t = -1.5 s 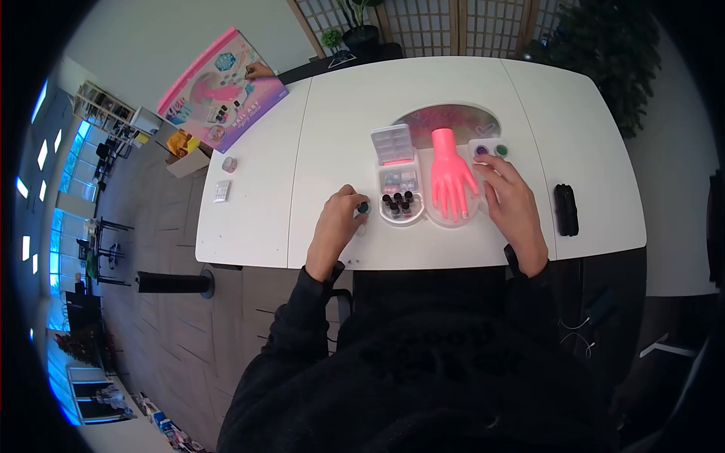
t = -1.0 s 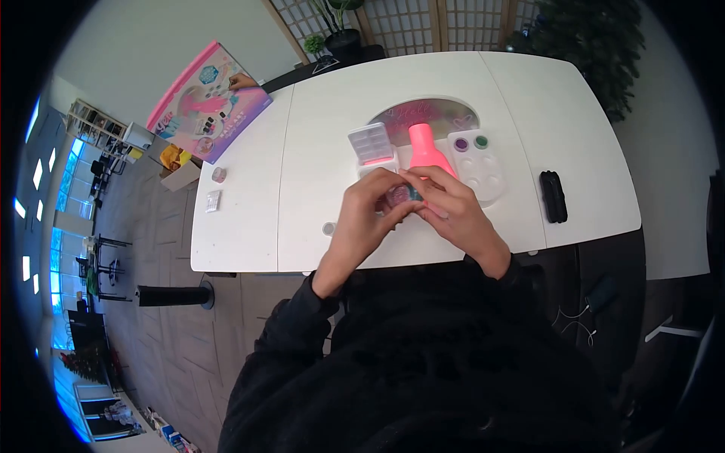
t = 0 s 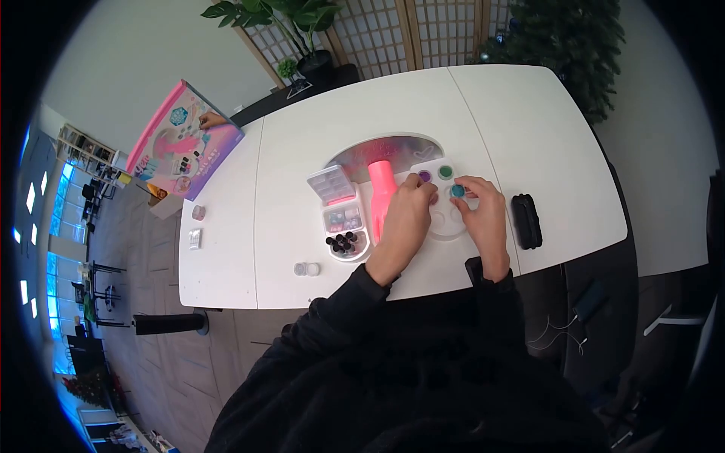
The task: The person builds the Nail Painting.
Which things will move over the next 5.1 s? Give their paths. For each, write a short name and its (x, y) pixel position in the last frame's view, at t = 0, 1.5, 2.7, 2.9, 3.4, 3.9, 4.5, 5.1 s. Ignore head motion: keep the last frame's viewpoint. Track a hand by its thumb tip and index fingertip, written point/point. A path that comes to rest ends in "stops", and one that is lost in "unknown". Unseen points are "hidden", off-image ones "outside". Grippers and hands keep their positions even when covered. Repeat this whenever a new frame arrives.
silver glitter jar: (300, 268) (300, 268) (300, 268) (300, 268) (270, 237) (396, 230) hidden hidden
white glitter jar: (313, 268) (313, 268) (313, 268) (313, 268) (282, 230) (414, 223) (463, 213) (457, 214)
left hand: (427, 194)/(431, 189) (433, 199)/(432, 192) (301, 285)/(310, 253) (307, 283)/(320, 258) (287, 239)/(286, 216) (409, 235)/(412, 209) (432, 229)/(439, 213) (429, 226)/(431, 218)
right hand: (455, 195)/(457, 177) (453, 194)/(453, 184) (452, 193)/(449, 181) (450, 198)/(447, 187) (431, 214)/(422, 200) (422, 219)/(414, 195) (460, 218)/(458, 199) (461, 219)/(457, 209)

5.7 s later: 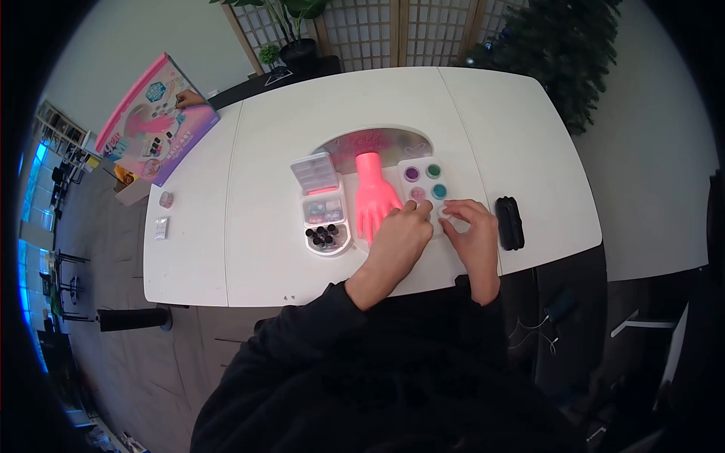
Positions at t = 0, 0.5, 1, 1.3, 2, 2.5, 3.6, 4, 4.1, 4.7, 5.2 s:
left hand: (416, 228)/(418, 223) (423, 235)/(421, 229) (422, 233)/(421, 220) (417, 237)/(418, 226) (308, 215)/(308, 210) (297, 194)/(296, 193) (320, 240)/(326, 219) (326, 246)/(334, 221) (326, 246)/(334, 220) (329, 247)/(333, 223) (324, 249)/(328, 219)
right hand: (443, 218)/(447, 210) (445, 218)/(449, 214) (445, 216)/(450, 212) (446, 220)/(448, 212) (467, 202)/(465, 190) (452, 203)/(448, 190) (442, 220)/(444, 203) stops

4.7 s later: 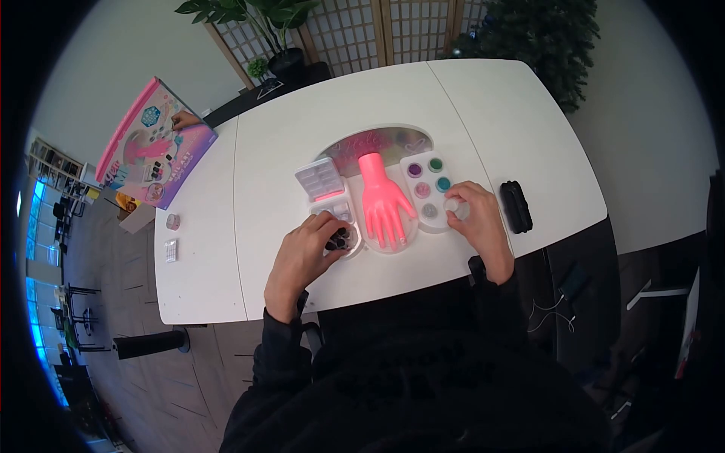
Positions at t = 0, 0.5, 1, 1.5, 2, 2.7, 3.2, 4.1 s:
left hand: (342, 250)/(343, 226) (338, 252)/(338, 223) (330, 255)/(332, 226) (335, 256)/(338, 225) (334, 253)/(339, 222) (344, 250)/(339, 227) (344, 248)/(340, 224) (327, 255)/(336, 220)

